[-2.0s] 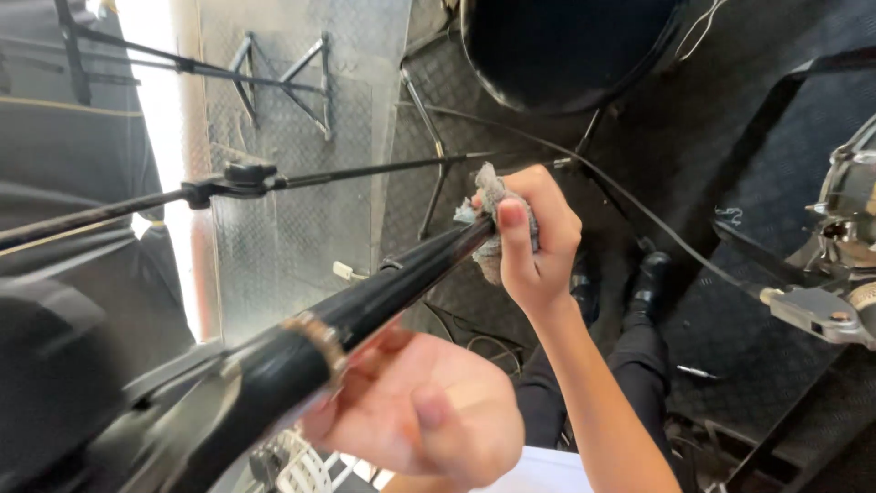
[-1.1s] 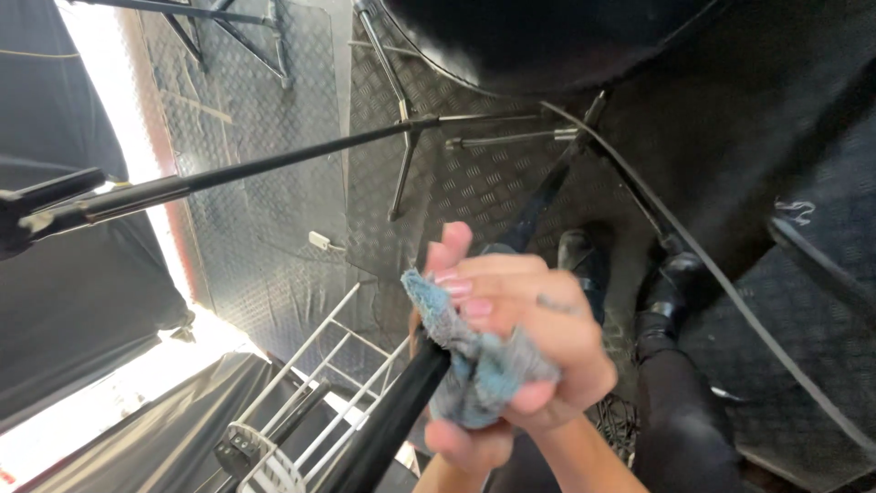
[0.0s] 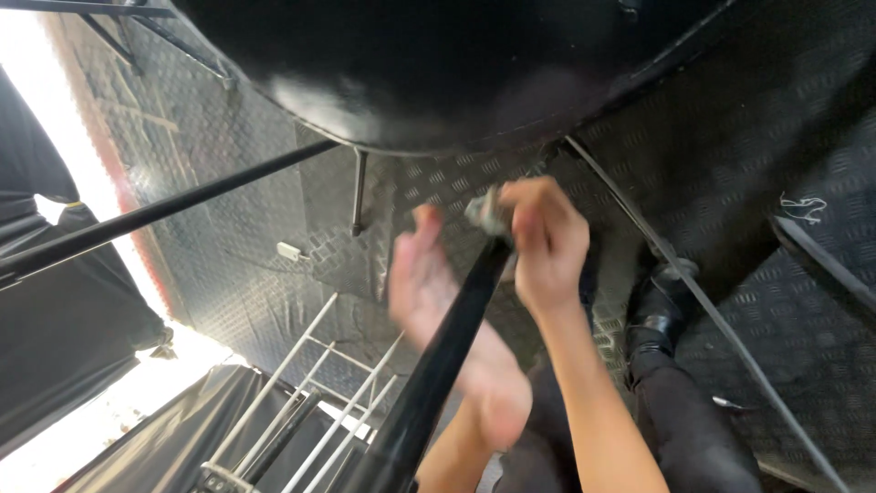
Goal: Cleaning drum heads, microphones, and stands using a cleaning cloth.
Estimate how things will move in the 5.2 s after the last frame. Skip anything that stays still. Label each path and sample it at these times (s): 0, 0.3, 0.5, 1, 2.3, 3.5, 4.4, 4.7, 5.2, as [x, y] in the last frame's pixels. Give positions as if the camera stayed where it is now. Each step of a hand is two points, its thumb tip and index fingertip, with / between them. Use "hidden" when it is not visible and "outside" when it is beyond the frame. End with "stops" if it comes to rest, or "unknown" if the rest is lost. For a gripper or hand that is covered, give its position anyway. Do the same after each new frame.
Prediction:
blue-grey cleaning cloth: [489, 214] [470, 275] [492, 210] hidden hidden hidden hidden hidden hidden
left hand: [502, 430]/[400, 243] [552, 334]/[463, 271] [550, 326]/[461, 268] unknown
right hand: [519, 228]/[501, 217] [488, 305]/[472, 275] [533, 214]/[513, 209] unknown

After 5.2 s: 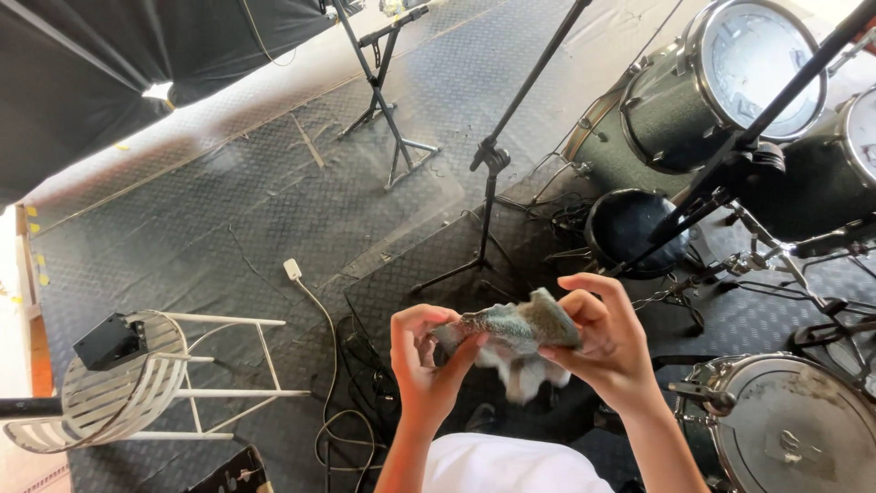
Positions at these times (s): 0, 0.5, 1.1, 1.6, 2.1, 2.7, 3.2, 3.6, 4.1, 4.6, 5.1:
blue-grey cleaning cloth: [517, 336] [494, 306] [512, 344] [503, 340] [504, 347] [516, 343] [607, 320] [636, 392] outside outside [807, 405]
left hand: [482, 336]/[445, 316] [492, 324]/[473, 294] [505, 339]/[498, 305] [508, 372]/[477, 288] [504, 334]/[479, 309] [511, 324]/[530, 304] [536, 330]/[503, 297] [617, 377]/[619, 370] outside [838, 454]/outside [792, 402]/[787, 391]
right hand: [540, 352]/[560, 281] [513, 372]/[520, 321] [522, 336]/[543, 293] [513, 367]/[504, 293] [516, 332]/[516, 300] [534, 320]/[539, 305] [615, 332]/[646, 295] [660, 389]/[704, 350] outside outside [796, 398]/[826, 408]

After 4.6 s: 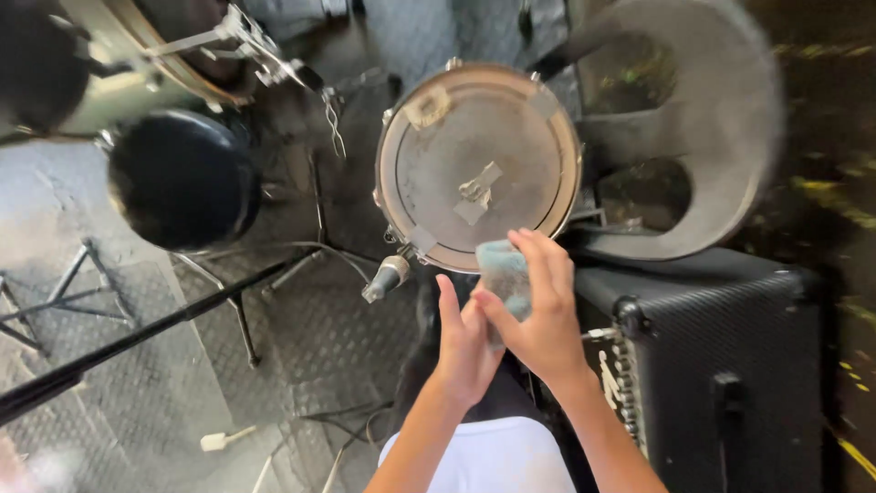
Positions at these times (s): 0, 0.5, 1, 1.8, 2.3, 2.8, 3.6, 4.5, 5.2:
blue-grey cleaning cloth: [504, 278] [449, 119] [437, 103] [465, 119] [436, 108] [404, 104] [429, 80] [515, 152] [440, 199]
left hand: [437, 279]/[509, 265] [420, 174]/[416, 155] [399, 152]/[384, 124] [399, 151]/[378, 124] [399, 150]/[375, 122] [363, 152]/[345, 141] [417, 130]/[403, 106] [479, 125]/[461, 93] [450, 151]/[437, 126]
right hand: [483, 292]/[515, 238] [438, 124]/[459, 100] [439, 122]/[440, 93] [463, 129]/[458, 115] [435, 124]/[429, 105] [403, 125]/[400, 101] [438, 97]/[430, 72] [507, 166]/[515, 149] [439, 201]/[438, 181]

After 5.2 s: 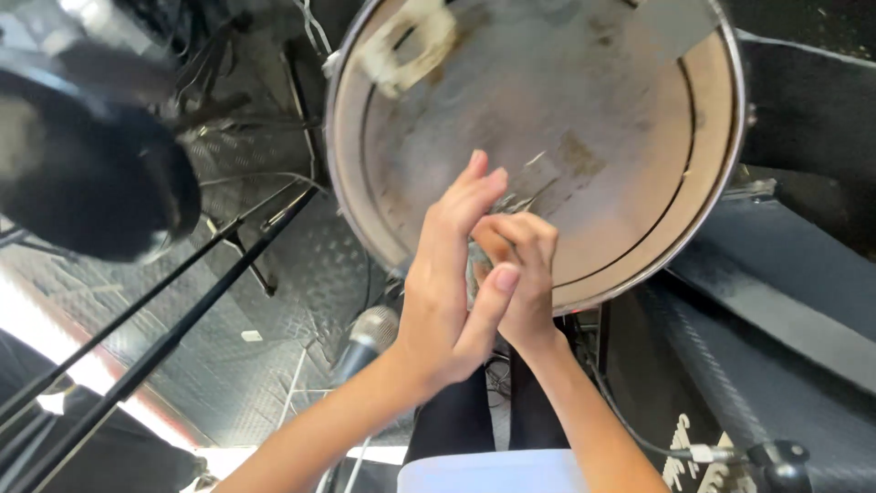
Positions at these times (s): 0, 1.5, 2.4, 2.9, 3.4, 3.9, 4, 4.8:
blue-grey cleaning cloth: [482, 260] [680, 189] [526, 167] [411, 326] [368, 374] [403, 375] [386, 384] [422, 309]
grey clip-on drum microphone: [365, 342] [365, 342] [365, 342] [365, 342] [371, 352] [389, 356] [382, 340] [373, 349]
left hand: [514, 263]/[487, 189] [600, 225]/[585, 167] [536, 226]/[510, 198] [413, 423]/[402, 416] [360, 393]/[325, 358] [376, 402]/[333, 344] [374, 373]/[356, 314] [381, 356]/[347, 287]
right hand: [478, 256]/[479, 231] [671, 204]/[689, 179] [519, 202]/[515, 169] [420, 349]/[419, 305] [360, 372]/[348, 347] [394, 375]/[385, 348] [373, 381]/[363, 348] [423, 286]/[427, 278]

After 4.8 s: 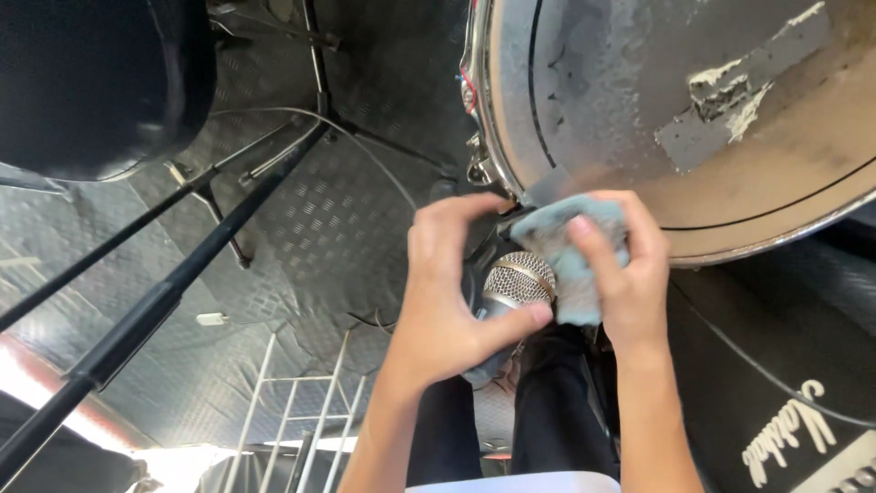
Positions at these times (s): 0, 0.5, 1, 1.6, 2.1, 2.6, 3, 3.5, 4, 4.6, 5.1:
blue-grey cleaning cloth: [572, 246] [544, 222] [542, 235] [540, 243] [517, 260] [464, 349] outside hidden hidden hidden hidden
grey clip-on drum microphone: [509, 301] [504, 322] [506, 325] [507, 328] [460, 308] [478, 411] outside hidden outside hidden outside
left hand: [544, 307]/[493, 203] [532, 245]/[515, 234] [538, 253]/[516, 197] [545, 254]/[517, 216] [487, 229]/[510, 208] [420, 292]/[458, 265] outside unknown
right hand: [582, 212]/[578, 203] [514, 221]/[554, 210] [533, 239]/[548, 226] [519, 239]/[528, 219] [504, 247]/[525, 221] [449, 367]/[476, 287] outside unknown

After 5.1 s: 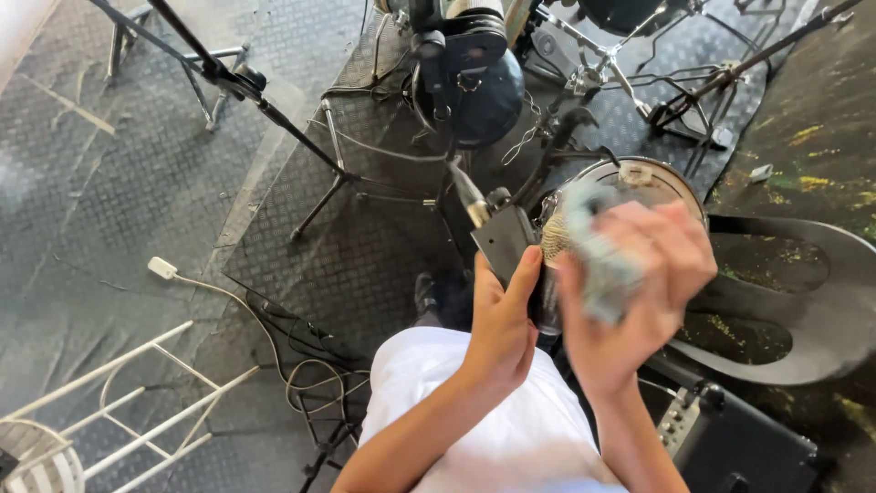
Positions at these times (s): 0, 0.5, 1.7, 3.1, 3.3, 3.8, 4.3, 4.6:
blue-grey cleaning cloth: [597, 253] [526, 278] [676, 184] [633, 237] [620, 221] [552, 194] [562, 119] [535, 57]
grey clip-on drum microphone: [523, 253] [479, 254] [619, 219] [581, 233] [576, 216] [514, 185] [539, 96] [509, 37]
left hand: [527, 252]/[523, 236] [464, 244]/[481, 244] [601, 189]/[595, 157] [540, 208]/[544, 206] [569, 218]/[537, 183] [469, 186]/[473, 187] [528, 98]/[525, 77] [512, 43]/[496, 24]
right hand: [570, 239]/[615, 221] [497, 289]/[530, 279] [648, 228]/[664, 176] [606, 254]/[619, 201] [590, 229]/[598, 198] [529, 187]/[550, 167] [546, 120]/[560, 90] [529, 67]/[527, 28]

